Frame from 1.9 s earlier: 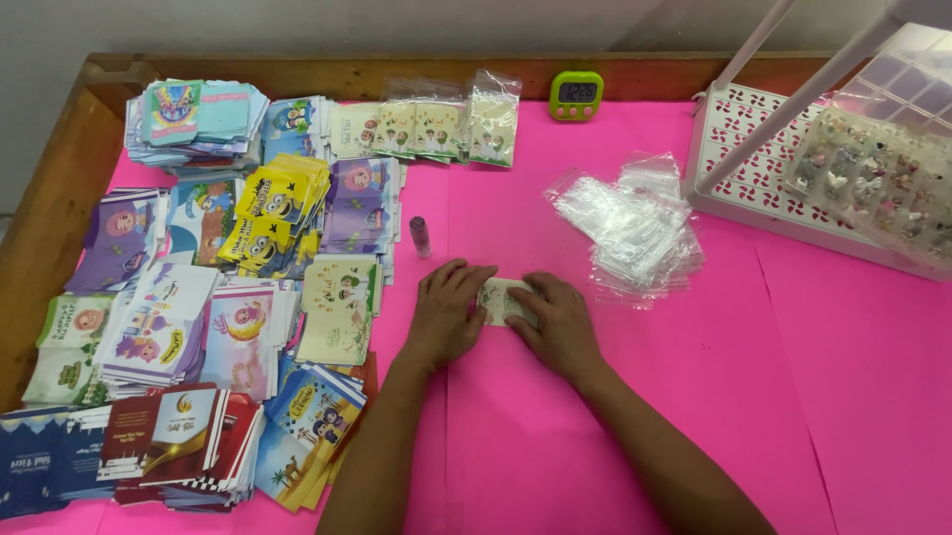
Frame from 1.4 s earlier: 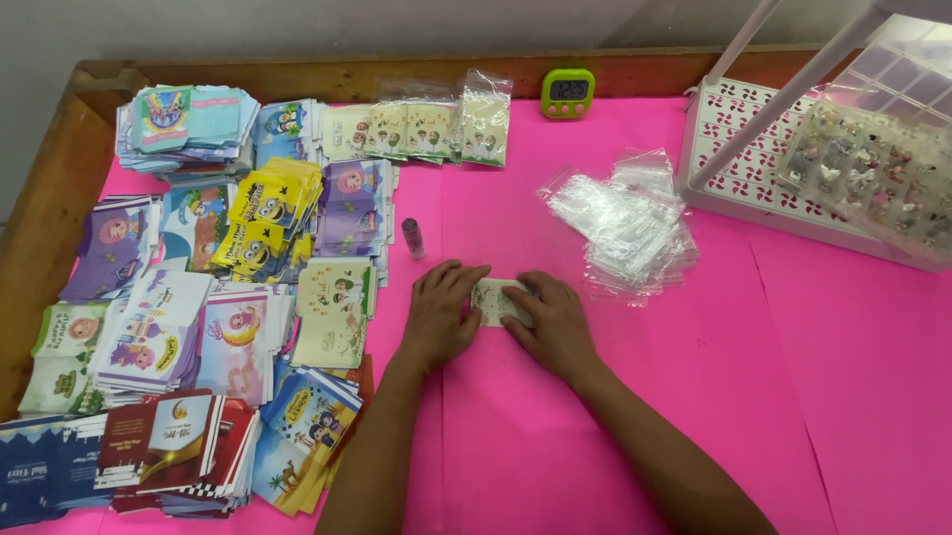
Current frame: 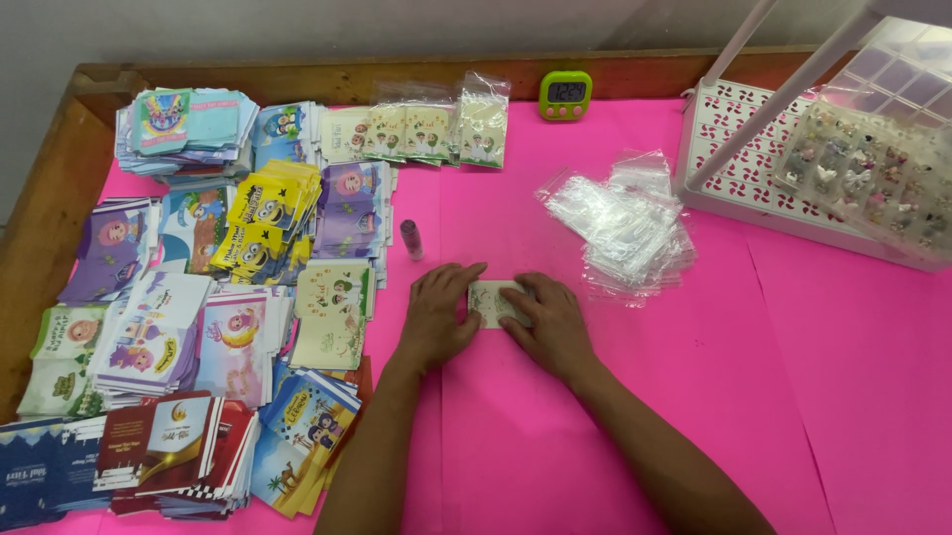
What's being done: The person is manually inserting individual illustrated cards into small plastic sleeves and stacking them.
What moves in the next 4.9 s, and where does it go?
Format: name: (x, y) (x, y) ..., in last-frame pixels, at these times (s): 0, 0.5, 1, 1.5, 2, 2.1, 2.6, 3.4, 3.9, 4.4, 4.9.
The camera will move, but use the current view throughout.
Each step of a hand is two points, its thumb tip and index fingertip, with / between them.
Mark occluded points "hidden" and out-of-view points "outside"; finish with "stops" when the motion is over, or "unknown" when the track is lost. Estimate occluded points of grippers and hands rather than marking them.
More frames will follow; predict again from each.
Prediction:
left hand: (471, 319)/(485, 267) (462, 307)/(456, 242) (461, 305)/(448, 240) (471, 300)/(467, 249) (471, 302)/(467, 251) (471, 303)/(470, 252) (464, 294)/(474, 257) (481, 299)/(478, 271) (473, 306)/(470, 255) stops
right hand: (503, 321)/(503, 293) (503, 319)/(507, 279) (505, 317)/(516, 267) (504, 319)/(512, 270) (507, 316)/(516, 270) (514, 313)/(519, 270) (529, 306)/(526, 302) (523, 302)/(532, 267) (530, 293)/(559, 251) (540, 290)/(586, 261) (566, 275)/(571, 251)

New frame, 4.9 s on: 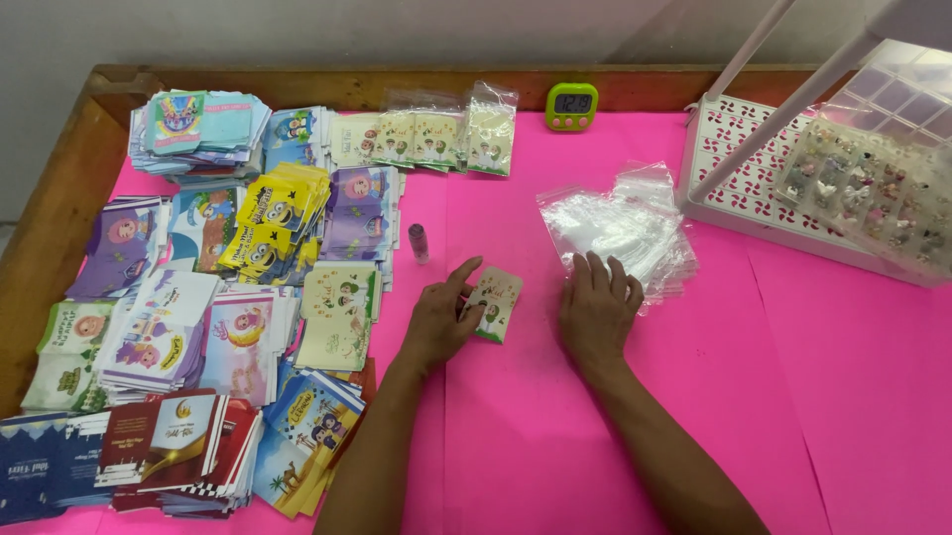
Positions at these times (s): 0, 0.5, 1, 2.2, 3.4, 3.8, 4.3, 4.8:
cream illustrated card: (494, 303) (494, 304) (490, 303) (495, 307) (494, 308) (494, 309) (495, 307) (489, 271)
clear plastic sleeve: hidden (564, 246) (490, 292) (496, 333) (496, 340) stops
left hand: (476, 308)/(478, 260) (474, 308)/(482, 267) (484, 294)/(489, 293) (493, 306)/(491, 308) (489, 304)/(484, 306) (489, 305)/(484, 308) (491, 305)/(483, 308) (481, 296)/(486, 273)
right hand: (571, 282)/(576, 257) (558, 290)/(556, 286) (507, 330)/(492, 318) (517, 315)/(521, 281) (511, 319)/(509, 311) (514, 317)/(512, 310) (513, 313)/(510, 305) (504, 317)/(499, 310)

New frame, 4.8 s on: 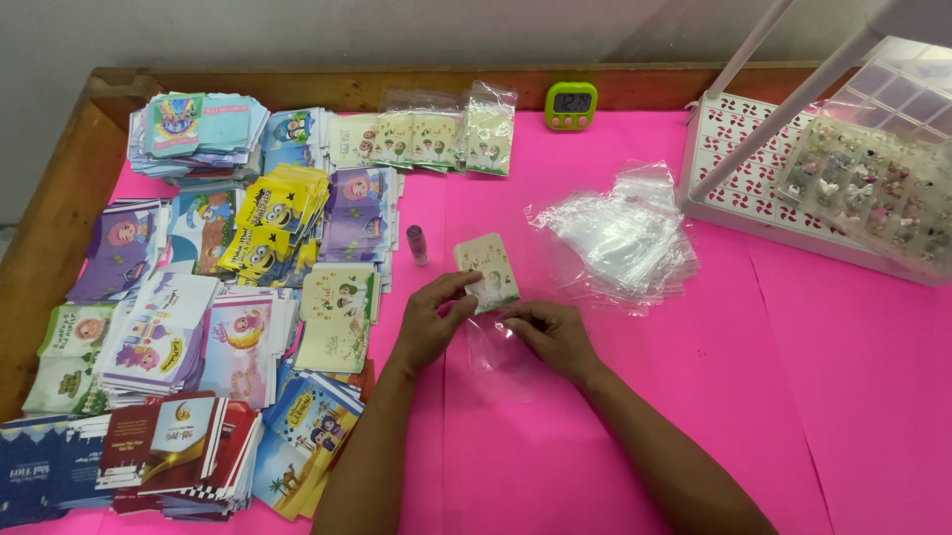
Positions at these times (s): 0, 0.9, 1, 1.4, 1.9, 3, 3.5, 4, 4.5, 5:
cream illustrated card: (486, 273) (481, 277) (481, 277) (482, 283) (483, 286) (485, 296) (484, 298) (486, 304) (485, 307) (488, 314)
left hand: (478, 298)/(483, 275) (478, 304)/(472, 280) (478, 305)/(472, 281) (482, 303)/(478, 283) (478, 305)/(477, 287) (474, 306)/(468, 255) (476, 306)/(471, 260) (474, 304)/(473, 266) (471, 299)/(471, 270) (471, 299)/(474, 281)
right hand: (502, 319)/(496, 312) (510, 313)/(509, 306) (510, 313)/(510, 306) (510, 311)/(509, 302) (514, 313)/(512, 308) (511, 311)/(509, 305) (512, 313)/(509, 302) (514, 313)/(514, 298) stops

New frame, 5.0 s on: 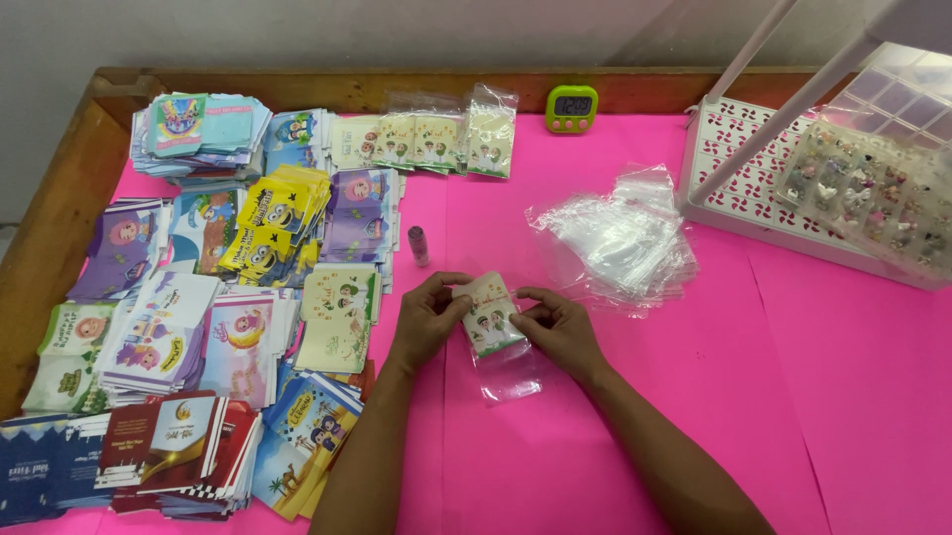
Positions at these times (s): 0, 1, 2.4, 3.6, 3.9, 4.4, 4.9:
cream illustrated card: (488, 315) (492, 324) (495, 330) (495, 339) stops
left hand: (471, 300)/(474, 282) (480, 302)/(478, 292) (474, 297)/(476, 295) (487, 316)/(482, 304) stops
right hand: (511, 321)/(513, 295) (507, 327)/(509, 296) (518, 320)/(507, 322) stops

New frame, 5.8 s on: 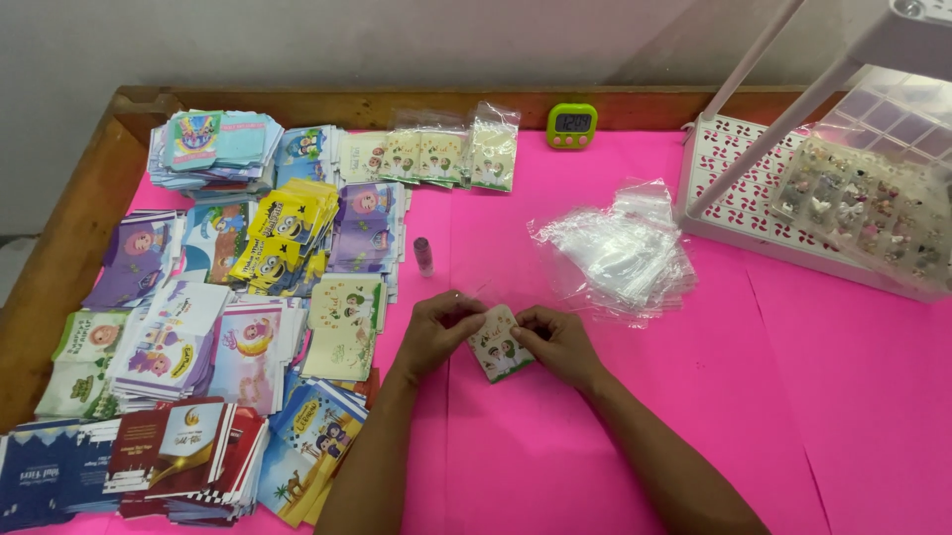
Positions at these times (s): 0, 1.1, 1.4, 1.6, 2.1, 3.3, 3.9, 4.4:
cream illustrated card: (500, 343) (493, 300) (492, 262) (473, 235) (438, 171) (437, 160) stops
clear plastic sleeve: (495, 336) (493, 293) (492, 255) (474, 227) (438, 164) (437, 152) stops
left hand: (487, 319)/(488, 309) (474, 309)/(461, 264) (468, 303)/(447, 260) (468, 308)/(466, 284) (466, 310)/(469, 295) (468, 307)/(472, 296) (466, 307)/(470, 294) (460, 303)/(467, 298)
right hand: (514, 332)/(510, 329) (512, 319)/(522, 306) (514, 284)/(511, 284) (493, 259)/(491, 252) (460, 204)/(449, 198) (431, 195)/(447, 163) (446, 197)/(450, 176) (477, 252)/(471, 248)

